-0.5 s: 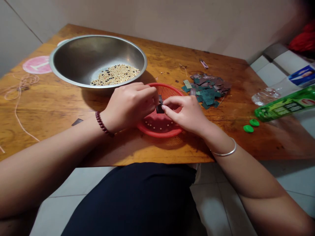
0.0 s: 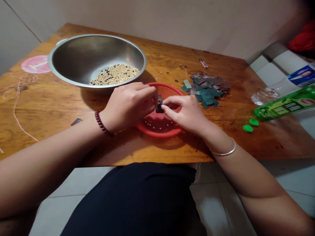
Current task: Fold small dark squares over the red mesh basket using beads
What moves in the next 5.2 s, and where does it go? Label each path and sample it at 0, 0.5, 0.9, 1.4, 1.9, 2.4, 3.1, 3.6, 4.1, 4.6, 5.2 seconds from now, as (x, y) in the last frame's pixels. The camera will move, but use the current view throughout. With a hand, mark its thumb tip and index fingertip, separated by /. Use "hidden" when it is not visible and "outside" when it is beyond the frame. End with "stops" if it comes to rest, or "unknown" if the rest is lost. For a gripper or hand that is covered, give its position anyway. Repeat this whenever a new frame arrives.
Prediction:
left hand: (154, 103)/(153, 103) (154, 104)/(153, 103) (155, 105)/(149, 105) (154, 105)/(152, 105) (155, 105)/(149, 105) (154, 104)/(148, 106) (153, 100)/(147, 105) (158, 101)/(147, 102) (155, 98)/(147, 101) (158, 101)/(146, 100) (159, 100)/(152, 86)
right hand: (164, 107)/(161, 109) (163, 108)/(160, 109) (164, 107)/(159, 109) (163, 108)/(158, 103) (162, 107)/(158, 105) (162, 105)/(159, 105) (162, 104)/(158, 104) (161, 103)/(158, 104) (161, 103)/(159, 104) (161, 101)/(160, 104) (163, 101)/(161, 102)

